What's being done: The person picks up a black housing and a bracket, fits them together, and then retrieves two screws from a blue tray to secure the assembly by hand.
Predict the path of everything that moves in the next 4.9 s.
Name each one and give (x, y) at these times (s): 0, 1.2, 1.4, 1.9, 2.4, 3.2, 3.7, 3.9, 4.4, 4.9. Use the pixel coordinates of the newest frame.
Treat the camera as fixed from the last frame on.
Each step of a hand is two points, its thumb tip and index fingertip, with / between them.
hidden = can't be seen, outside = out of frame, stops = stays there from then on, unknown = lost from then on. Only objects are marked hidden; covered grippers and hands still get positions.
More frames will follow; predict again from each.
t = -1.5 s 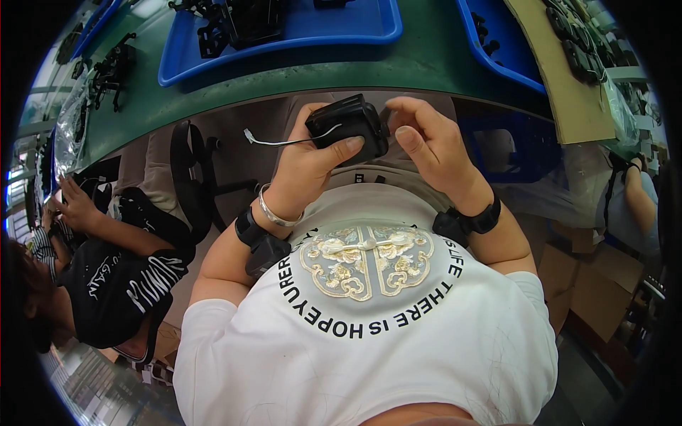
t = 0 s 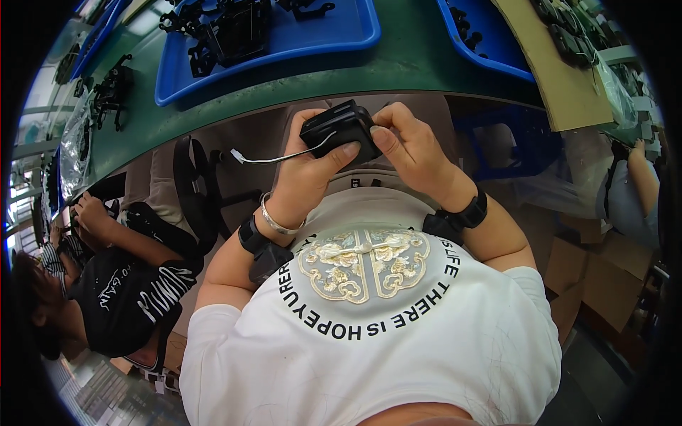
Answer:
black housing with fitted bracket and white wire: (341, 134) (322, 118) (322, 120) (325, 121) (323, 123) (322, 119) (334, 119) (332, 119) (332, 122) (353, 136)
left hand: (351, 145)/(333, 116) (336, 133)/(318, 107) (331, 133)/(316, 108) (337, 131)/(324, 109) (334, 131)/(321, 111) (333, 128)/(319, 108) (348, 129)/(329, 112) (349, 127)/(332, 112) (349, 131)/(330, 117) (358, 144)/(338, 117)
right hand: (375, 130)/(381, 132) (374, 153)/(354, 113) (376, 171)/(355, 123) (362, 150)/(352, 99) (361, 154)/(355, 97) (371, 154)/(356, 95) (390, 146)/(381, 83) (365, 177)/(360, 107) (369, 175)/(368, 109) (394, 143)/(383, 104)

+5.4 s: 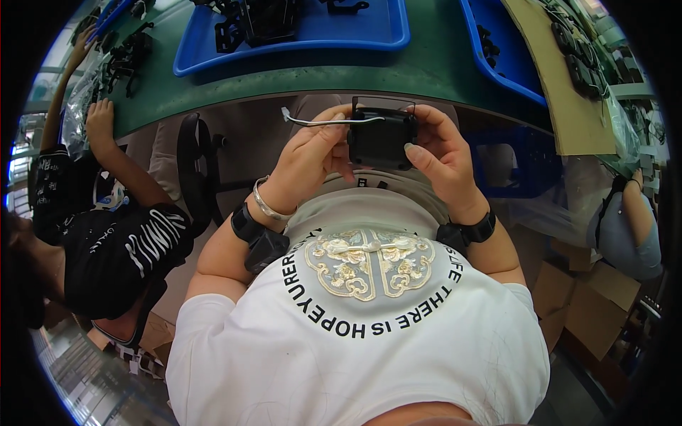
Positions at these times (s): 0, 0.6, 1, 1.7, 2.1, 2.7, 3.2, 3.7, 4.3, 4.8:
black housing with fitted bracket and white wire: (382, 137) (382, 128) (379, 126) (377, 73) (366, 43) outside outside outside outside outside
black housing with white wire: hidden hidden hidden (621, 66) (621, 66) (621, 66) (621, 66) (621, 66) (621, 66) (609, 53)
left hand: (340, 115)/(362, 112) (340, 118)/(365, 107) (339, 110)/(365, 101) (323, 65)/(355, 48) (305, 36)/(342, 21) (305, 22)/outside (379, 172)/(400, 158) (358, 155)/(377, 137) (340, 137)/(356, 114) (335, 128)/(345, 105)
right hand: (411, 152)/(407, 109) (412, 135)/(409, 98) (409, 140)/(404, 99) (422, 77)/(407, 35) (415, 38)/(395, 4) outside unknown

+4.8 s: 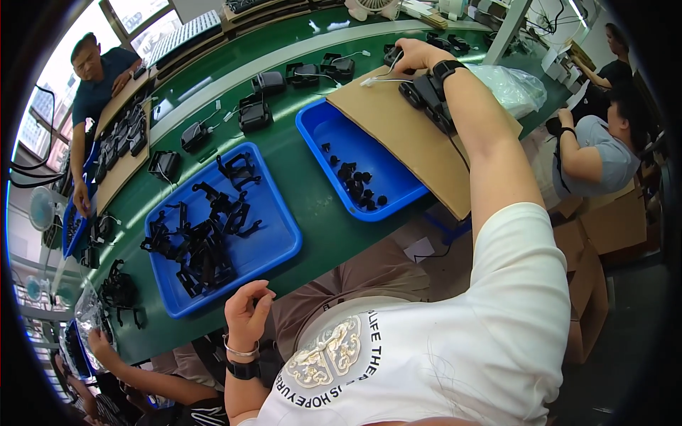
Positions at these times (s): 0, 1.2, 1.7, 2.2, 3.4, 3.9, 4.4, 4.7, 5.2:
black housing with white wire: (395, 58) (256, 311) (256, 317) (262, 319) (257, 318) (276, 323) (264, 306) (263, 302) (288, 312)
black U-shaped metal bracket: (238, 169) (238, 169) (238, 169) (239, 171) (262, 203) (297, 317) (284, 317) (282, 319) (292, 341)
left hand: (268, 297)/(265, 283) (241, 307)/(241, 285) (246, 316)/(247, 299) (251, 318)/(251, 300) (245, 317)/(246, 300) (261, 315)/(264, 298) (265, 317)/(249, 293) (268, 311)/(244, 290) (279, 328)/(266, 288)
right hand: (398, 70)/(395, 49) (280, 261)/(266, 233) (265, 208)/(248, 192) (250, 194)/(244, 187) (262, 218)/(256, 196) (296, 302)/(285, 291) (290, 300)/(287, 289) (288, 303)/(287, 292) (370, 164)/(363, 154)

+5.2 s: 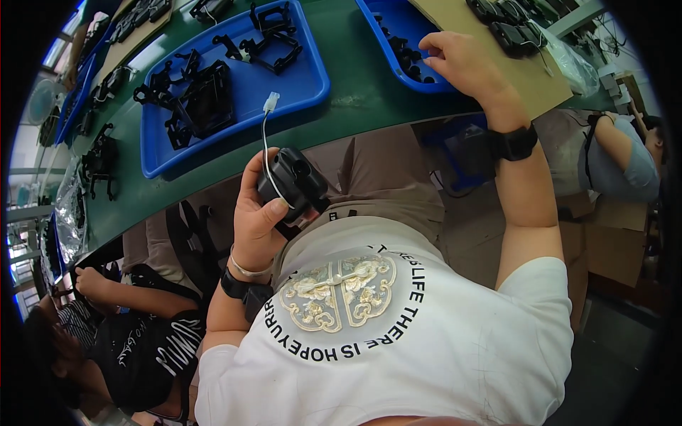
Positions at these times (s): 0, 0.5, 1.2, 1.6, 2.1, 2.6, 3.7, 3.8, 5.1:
black housing with white wire: (293, 183) (295, 191) (296, 195) (300, 193) (305, 200) (308, 198) (305, 191) stops
black U-shaped metal bracket: (298, 222) (305, 232) (313, 231) (315, 228) (311, 240) (317, 235) (316, 230) stops
small black thumb screw: hidden (443, 36) (328, 181) (335, 184) (335, 189) (347, 184) (340, 181) (340, 179) hidden
left hand: (284, 202)/(274, 149) (284, 219)/(284, 155) (309, 219)/(286, 161) (319, 217)/(292, 160) (316, 213)/(304, 166) (328, 216)/(307, 166) (324, 208)/(303, 161) stops
right hand: (429, 53)/(425, 41) (447, 42)/(439, 26) (333, 192)/(328, 170) (332, 187)/(341, 173) (333, 194)/(341, 183) (332, 177)/(343, 187) (341, 182)/(345, 174) (340, 183)/(344, 174) (326, 173)/(348, 180)

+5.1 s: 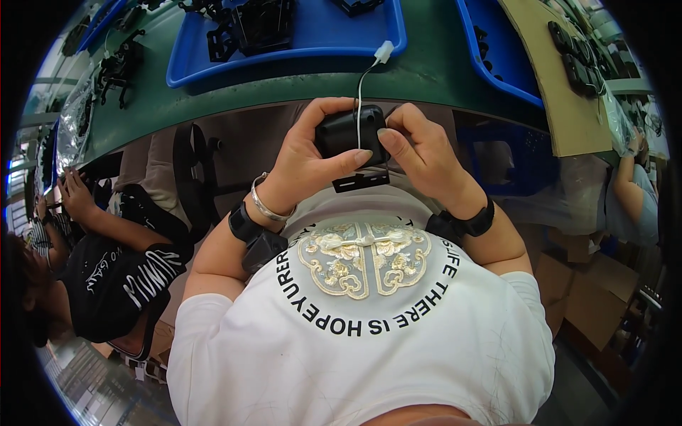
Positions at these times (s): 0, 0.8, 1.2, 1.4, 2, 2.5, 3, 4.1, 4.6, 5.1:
black housing with white wire: (352, 136) (353, 126) (354, 132) (361, 132) (359, 143) (352, 137) (351, 138) (329, 94) (324, 106) (336, 113)
black U-shaped metal bracket: (361, 181) (369, 165) (367, 169) (373, 170) (369, 183) (365, 177) (370, 173) (349, 135) (357, 141) (359, 154)
left hand: (368, 158)/(355, 106) (367, 138)/(351, 99) (366, 139)/(353, 102) (372, 139)/(358, 100) (369, 154)/(360, 118) (361, 146)/(351, 114) (362, 150)/(355, 126) (343, 102)/(313, 76) (346, 116)/(303, 83) (352, 123)/(319, 86)
right hand: (383, 125)/(397, 141) (388, 121)/(395, 114) (383, 120)/(394, 116) (389, 125)/(397, 116) (389, 121)/(387, 119) (377, 127)/(375, 121) (384, 137)/(378, 115) (361, 98)/(358, 69) (368, 127)/(360, 86) (361, 135)/(366, 91)

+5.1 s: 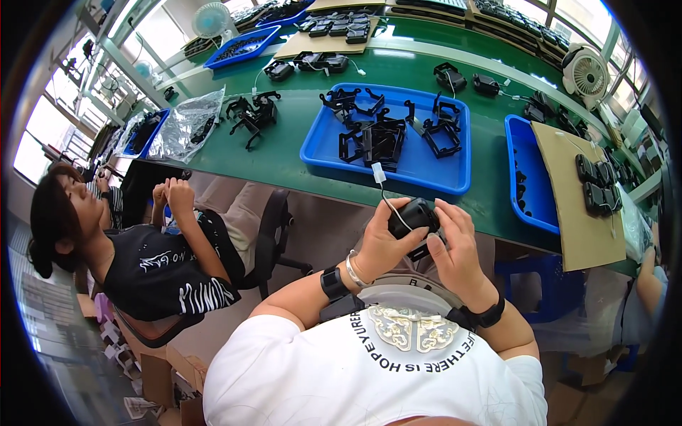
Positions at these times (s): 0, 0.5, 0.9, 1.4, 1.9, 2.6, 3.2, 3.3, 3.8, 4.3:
black housing with white wire: (413, 220) (413, 218) (415, 225) (421, 232) (422, 254) (435, 230) (422, 233) (421, 235) (418, 251) (424, 251)
black U-shaped metal bracket: (421, 251) (421, 249) (423, 252) (418, 265) (422, 286) (433, 265) (427, 264) (425, 266) (420, 281) (427, 282)
left hand: (422, 230)/(408, 200) (424, 230)/(409, 201) (423, 236)/(411, 206) (426, 244)/(416, 213) (426, 264)/(422, 232) (439, 246)/(435, 216) (431, 252)/(428, 220) (429, 252)/(426, 222) (424, 267)/(421, 234) (430, 264)/(424, 235)

